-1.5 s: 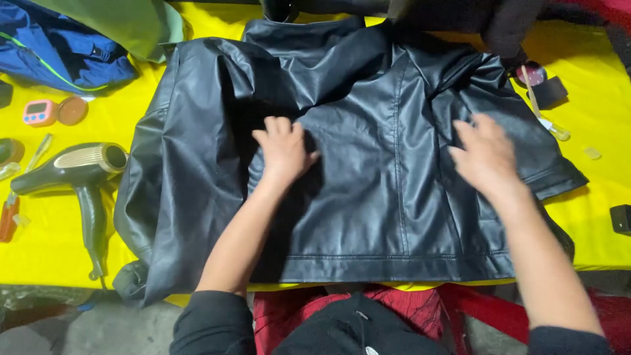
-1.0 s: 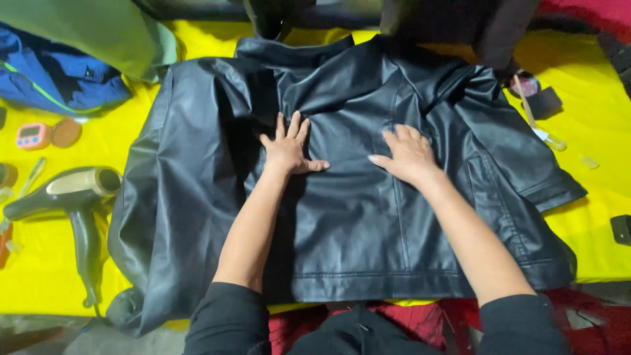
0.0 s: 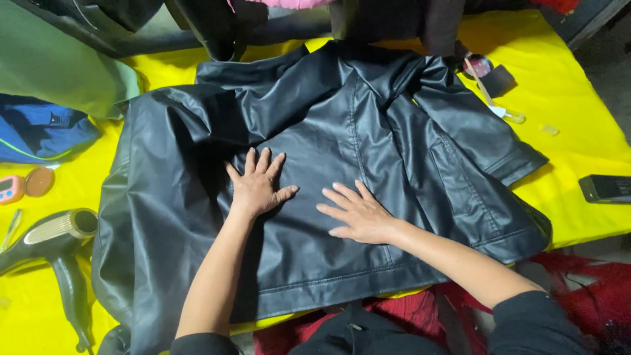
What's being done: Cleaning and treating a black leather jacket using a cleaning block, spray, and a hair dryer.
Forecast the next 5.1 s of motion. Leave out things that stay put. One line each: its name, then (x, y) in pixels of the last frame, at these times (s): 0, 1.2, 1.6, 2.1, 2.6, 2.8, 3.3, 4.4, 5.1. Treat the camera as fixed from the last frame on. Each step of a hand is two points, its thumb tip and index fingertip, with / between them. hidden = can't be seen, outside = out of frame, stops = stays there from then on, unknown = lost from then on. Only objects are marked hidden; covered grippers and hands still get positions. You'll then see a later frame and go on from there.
wooden-handled brush with grey cloth tip: (478, 81) (508, 68) (387, 136) (375, 137) (344, 141) (332, 187) (303, 166) (384, 147) (406, 196)
black leather jacket: (311, 187) (301, 174) stops
left hand: (297, 187)/(283, 157) (300, 183)/(284, 149) (291, 188)/(262, 147) (281, 177)/(258, 147) (273, 191)/(247, 146) (270, 194)/(246, 148) (265, 198)/(244, 146) (274, 204)/(253, 149) (276, 201)/(252, 150)
right hand: (329, 233)/(317, 206) (482, 62)/(480, 59) (359, 132)/(346, 126) (349, 132)/(338, 123) (328, 136)/(318, 127) (310, 197)/(294, 192) (286, 164)/(274, 155) (360, 141)/(345, 132) (377, 202)/(360, 194)

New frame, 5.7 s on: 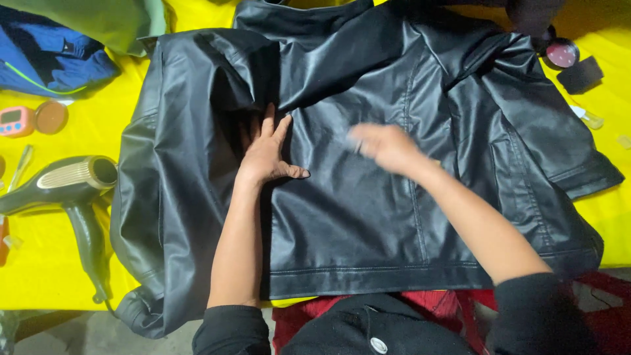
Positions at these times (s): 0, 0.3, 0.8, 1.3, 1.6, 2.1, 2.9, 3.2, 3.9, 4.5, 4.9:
wooden-handled brush with grey cloth tip: (390, 151) (365, 192) (340, 139) (419, 153) (433, 205) (407, 140) (359, 239) (347, 196) (445, 195) (455, 212) (445, 176)
left hand: (305, 177)/(287, 120) (301, 158)/(286, 117) (280, 138)/(286, 113) (298, 141)/(285, 115) stops
right hand: (361, 146)/(350, 132) (341, 200)/(320, 193) (323, 136)/(312, 122) (394, 143)/(382, 130) (399, 217)/(378, 205) (393, 135)/(384, 118) (334, 261)/(312, 258) (323, 193)/(306, 179) (416, 190)/(400, 176) (418, 218)/(402, 202) (416, 170)/(405, 153)

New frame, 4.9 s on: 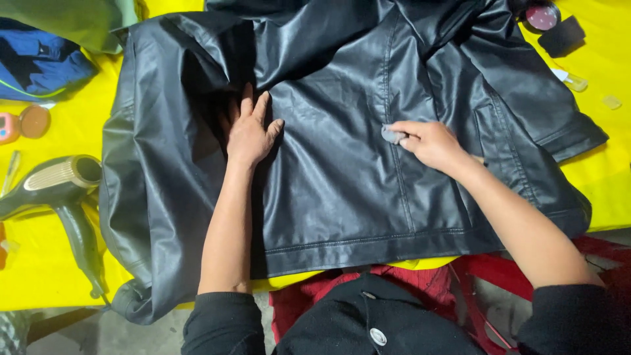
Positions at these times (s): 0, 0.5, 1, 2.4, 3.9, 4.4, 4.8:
wooden-handled brush with grey cloth tip: (430, 147) (382, 152) (354, 141) (329, 115) (449, 154) (454, 146) (437, 108)
right hand: (401, 143)/(389, 128) (357, 154)/(332, 150) (330, 142)/(307, 137) (313, 117)/(287, 102) (413, 155)/(392, 150) (423, 136)/(405, 126) (410, 98)/(391, 89)

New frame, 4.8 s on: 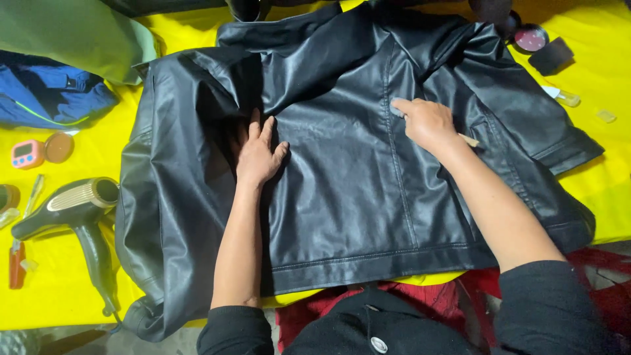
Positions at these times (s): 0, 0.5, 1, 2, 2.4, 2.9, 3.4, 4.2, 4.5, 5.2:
wooden-handled brush with grey cloth tip: (434, 125) (435, 138) (452, 180) (451, 221) (408, 202) (381, 210) (342, 215) (355, 233) (380, 220) (408, 229)
right hand: (408, 117)/(390, 109) (407, 127)/(390, 119) (419, 177)/(400, 167) (415, 225)/(394, 218) (379, 199)/(363, 189) (350, 217)/(334, 206) (318, 232)/(297, 228) (332, 254)/(315, 256) (347, 249)/(333, 252) (373, 257)/(360, 260)

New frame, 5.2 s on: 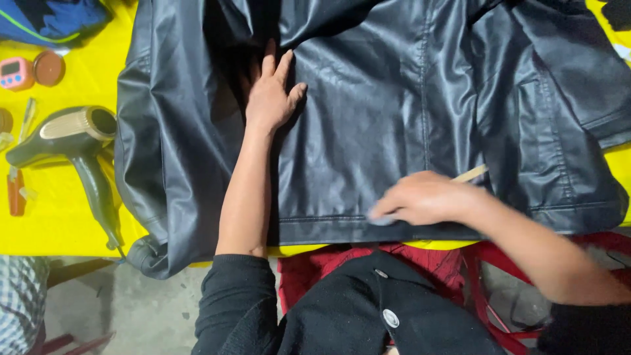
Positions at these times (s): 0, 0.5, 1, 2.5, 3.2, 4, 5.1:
wooden-handled brush with grey cloth tip: (429, 194) (493, 165) outside hidden outside stops
black and gold hair dryer: (73, 141) (73, 141) (73, 141) (73, 141) (49, 154) (313, 201) (274, 211)
left hand: (305, 85)/(290, 52) (296, 84)/(283, 54) (300, 86)/(285, 52) (43, 173)/(31, 178) (82, 185)/(67, 198) (284, 254)/(288, 246) (262, 266)/(258, 268)
right hand: (383, 219)/(369, 221) (447, 176)/(426, 167) outside (362, 118)/(367, 82) (355, 118)/(361, 83) (364, 115)/(372, 74) (376, 122)/(378, 101)

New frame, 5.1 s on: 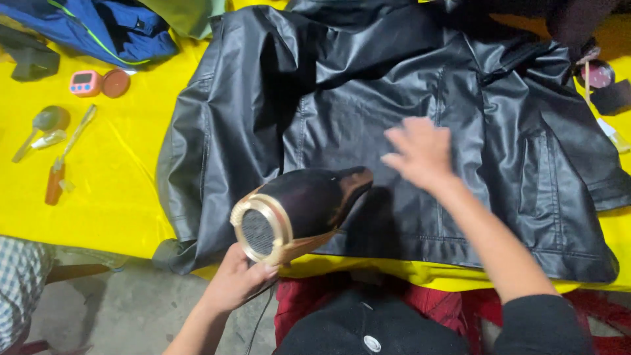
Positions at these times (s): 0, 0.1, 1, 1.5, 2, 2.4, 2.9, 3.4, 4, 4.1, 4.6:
black and gold hair dryer: (296, 214) (291, 224) (264, 269) (272, 153) (323, 223) (185, 184) (95, 125) (117, 127) (109, 130) stops
left hand: (277, 264)/(272, 267) (272, 274)/(264, 277) (251, 317)/(257, 301) (266, 214)/(269, 197) (294, 265)/(304, 252) (189, 245)/(205, 220) (111, 159)/(93, 173) (143, 155)/(120, 164) (238, 210)/(229, 165) (252, 228)/(254, 177) (282, 131)/(281, 89)
right hand: (388, 156)/(391, 140) (414, 164)/(423, 137) (384, 173)/(387, 150) (374, 134)/(382, 107) (394, 144)/(399, 119) (411, 153)/(413, 129) (410, 155)/(413, 130) (407, 153)/(411, 128) (410, 152)/(431, 120) (410, 153)/(430, 119) (323, 241)/(314, 190)

